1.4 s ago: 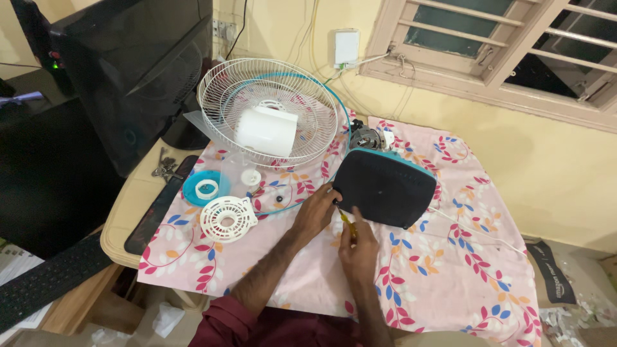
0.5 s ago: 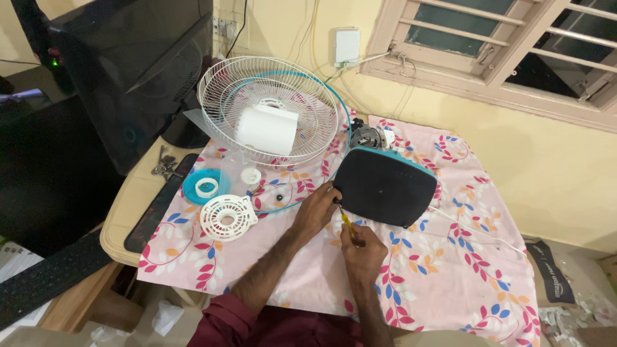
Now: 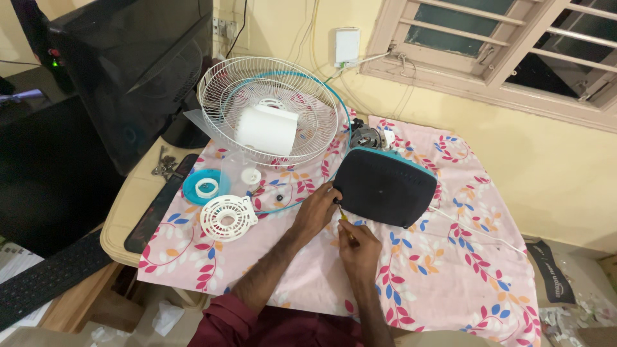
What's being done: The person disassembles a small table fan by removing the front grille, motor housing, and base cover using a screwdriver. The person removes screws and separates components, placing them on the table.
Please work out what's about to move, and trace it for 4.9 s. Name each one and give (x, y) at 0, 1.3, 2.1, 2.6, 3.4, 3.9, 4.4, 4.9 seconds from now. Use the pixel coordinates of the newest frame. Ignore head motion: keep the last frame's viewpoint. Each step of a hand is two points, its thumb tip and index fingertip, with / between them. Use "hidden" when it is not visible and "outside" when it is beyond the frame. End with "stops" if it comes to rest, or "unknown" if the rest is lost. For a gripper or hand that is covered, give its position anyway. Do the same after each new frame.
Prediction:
yellow screwdriver: (345, 223) (362, 222) stops
left hand: (336, 206)/(338, 195) (335, 207)/(331, 202) (343, 206)/(332, 200) (338, 199)/(328, 207) stops
right hand: (341, 228)/(342, 220) (362, 229)/(366, 217) stops

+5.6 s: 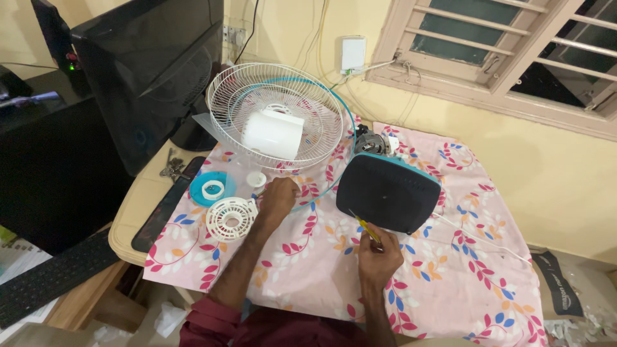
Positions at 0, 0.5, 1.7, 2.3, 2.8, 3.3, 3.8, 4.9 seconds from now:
left hand: (294, 192)/(298, 192) (293, 201)/(291, 200) (350, 224)/(359, 219) (346, 222)/(351, 220) stops
right hand: (366, 233)/(371, 223) (366, 233)/(371, 223) (364, 229)/(369, 227) (403, 227)/(413, 229) (407, 238)/(412, 228) (411, 240)/(416, 229) (409, 242)/(407, 228) (407, 230)/(414, 234)

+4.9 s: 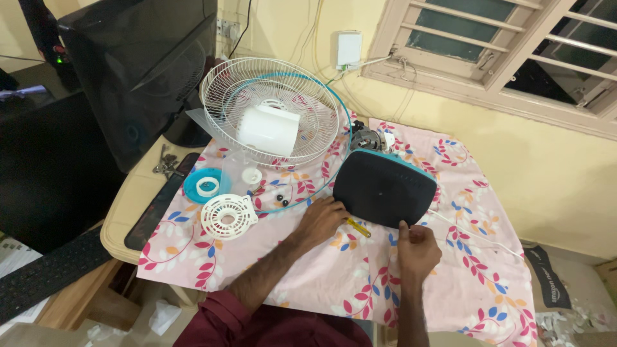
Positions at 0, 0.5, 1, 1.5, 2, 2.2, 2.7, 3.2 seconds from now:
yellow screwdriver: (356, 226) (355, 226) (345, 201) (261, 177) (257, 169) (257, 168) (288, 171) (352, 192)
small black rubber foot: (405, 227) (405, 232) (375, 203) hidden hidden hidden hidden (289, 197)
left hand: (344, 223)/(347, 219) (343, 223)/(347, 219) (338, 206)/(341, 203) (272, 170)/(273, 166) (268, 166)/(268, 162) (269, 166)/(269, 163) (293, 171)/(297, 166) (333, 200)/(336, 187)
right hand: (404, 227)/(412, 231) (402, 233)/(407, 226) (374, 209)/(380, 201) (293, 192)/(292, 185) (291, 198)/(285, 190) (291, 198)/(286, 191) (315, 185)/(314, 175) (354, 195)/(349, 192)

